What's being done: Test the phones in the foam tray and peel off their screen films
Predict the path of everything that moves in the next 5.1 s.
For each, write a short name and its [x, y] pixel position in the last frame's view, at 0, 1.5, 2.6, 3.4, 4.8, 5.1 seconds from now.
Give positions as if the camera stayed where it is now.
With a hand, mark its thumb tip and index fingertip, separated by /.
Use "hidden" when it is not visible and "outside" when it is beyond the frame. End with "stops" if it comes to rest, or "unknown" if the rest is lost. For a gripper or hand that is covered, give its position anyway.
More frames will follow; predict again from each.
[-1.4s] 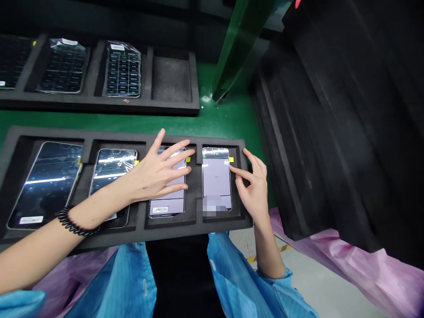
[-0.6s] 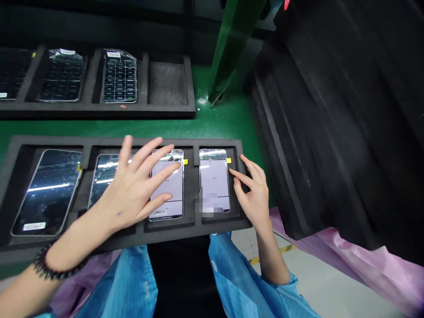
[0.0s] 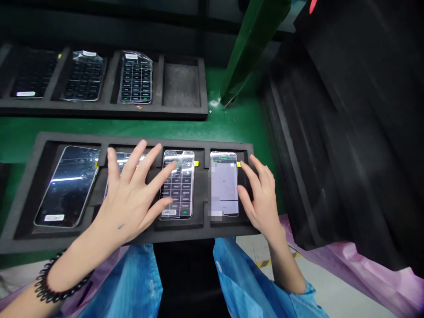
smartphone: [224, 184] [224, 184] [224, 184] [224, 184] [227, 191] [227, 192]
left hand: [171, 193]/[181, 163] [148, 212]/[160, 190] [159, 252]/[166, 211] [154, 252]/[163, 211] [172, 213]/[182, 180] [201, 184]/[218, 175]
right hand: [239, 185]/[239, 162] [236, 208]/[226, 196] [225, 226]/[215, 214] [225, 228]/[217, 207] [247, 154]/[239, 163] [245, 153]/[236, 152]

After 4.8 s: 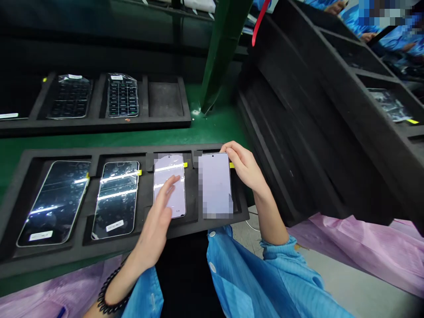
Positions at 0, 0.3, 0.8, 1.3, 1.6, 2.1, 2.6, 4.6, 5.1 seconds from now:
smartphone: [216, 184] [216, 184] [194, 211] [197, 228] [198, 230] [195, 232] [204, 241] [200, 216] [200, 214]
clear screen film with yellow tab: [216, 182] [216, 182] [194, 210] [195, 239] [187, 248] [184, 249] [210, 244] [176, 184] [183, 192]
left hand: [168, 205]/[175, 178] [192, 177]/[206, 170] [171, 199]/[215, 203] [172, 220]/[206, 224] [178, 222]/[214, 207] [172, 222]/[210, 222] [194, 212]/[219, 221] [197, 240]/[195, 192] [167, 201]/[197, 190]
right hand: [227, 148]/[222, 157] [224, 146]/[218, 147] [220, 170]/[222, 180] [207, 291]/[213, 265] outside/[211, 272] outside/[205, 269] [192, 220]/[205, 224] [204, 185]/[198, 165] [220, 181]/[205, 180]

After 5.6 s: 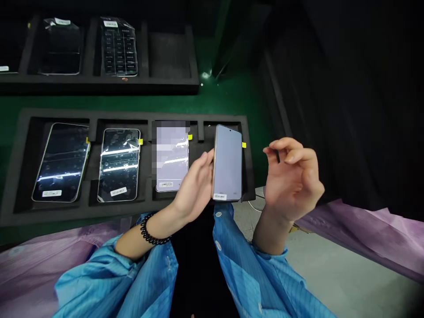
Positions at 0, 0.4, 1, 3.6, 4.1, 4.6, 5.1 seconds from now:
smartphone: [227, 163] [229, 155] stops
smartphone: [172, 159] [172, 159] [189, 156] [198, 191] [199, 192] [201, 189] [202, 186]
clear screen film with yellow tab: [228, 163] [230, 153] stops
clear screen film with yellow tab: [172, 157] [172, 157] [189, 154] [198, 192] [198, 193] hidden hidden
left hand: [210, 150]/[230, 145] [191, 167]/[187, 137] [164, 153]/[169, 141] [150, 206]/[193, 186] [150, 207]/[205, 190] unknown
right hand: [303, 166]/[283, 167] [266, 161]/[254, 157] [235, 170]/[222, 160] [236, 204]/[228, 213] [228, 196]/[228, 207] unknown

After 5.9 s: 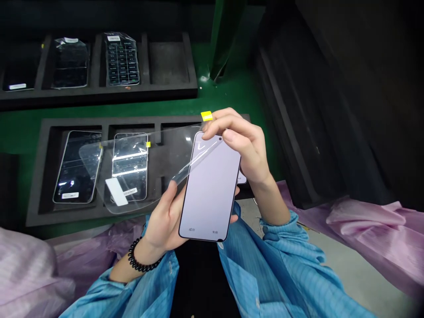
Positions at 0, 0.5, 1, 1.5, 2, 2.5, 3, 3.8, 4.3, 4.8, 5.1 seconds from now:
smartphone: [210, 187] [209, 190] [209, 190] [208, 190] [182, 172] [183, 158] stops
clear screen film with yellow tab: [148, 166] [161, 161] [159, 162] [166, 157] [182, 174] [183, 156] stops
left hand: [175, 174]/[215, 169] [169, 175]/[218, 171] [163, 174]/[218, 169] [164, 174]/[217, 170] [137, 164]/[179, 155] [147, 189]/[142, 150] [172, 211]/[177, 182] [174, 213]/[175, 181] [175, 214]/[176, 181] [169, 213]/[175, 178] [168, 213]/[175, 178]
right hand: [225, 124]/[200, 139] [216, 125]/[197, 138] [213, 129]/[197, 139] [212, 130]/[197, 138] [293, 143]/[276, 155] [251, 189]/[236, 190] [236, 186]/[224, 181] [235, 189]/[225, 175] [234, 188]/[227, 177] [234, 190]/[230, 171] [235, 189]/[229, 171]

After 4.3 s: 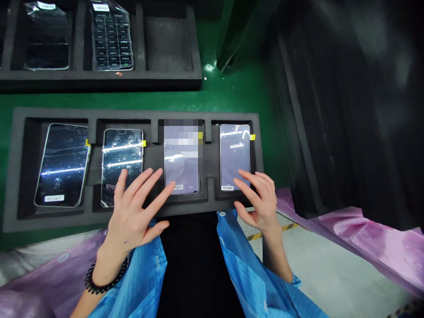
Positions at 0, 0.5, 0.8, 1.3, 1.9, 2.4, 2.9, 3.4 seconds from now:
left hand: [172, 223]/[174, 189] [166, 225]/[173, 186] [164, 224]/[173, 187] [163, 215]/[176, 181] [187, 173]/[195, 151] [184, 174]/[193, 150] unknown
right hand: [238, 197]/[230, 184] [237, 198]/[235, 179] [238, 197]/[234, 179] [243, 196]/[233, 187] [256, 164]/[245, 157] [260, 162]/[249, 154] [215, 204]/[199, 192] [236, 170]/[222, 161]

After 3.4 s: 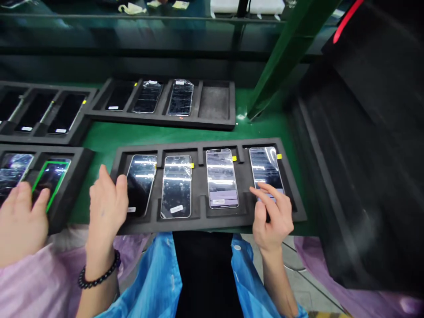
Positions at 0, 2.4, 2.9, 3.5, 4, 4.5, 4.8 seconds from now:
left hand: [124, 177]/[105, 161] [4, 175]/[46, 157] outside/[45, 152] [124, 221]/[120, 213] [167, 180]/[144, 147] [160, 189]/[144, 159] [159, 188]/[145, 159]

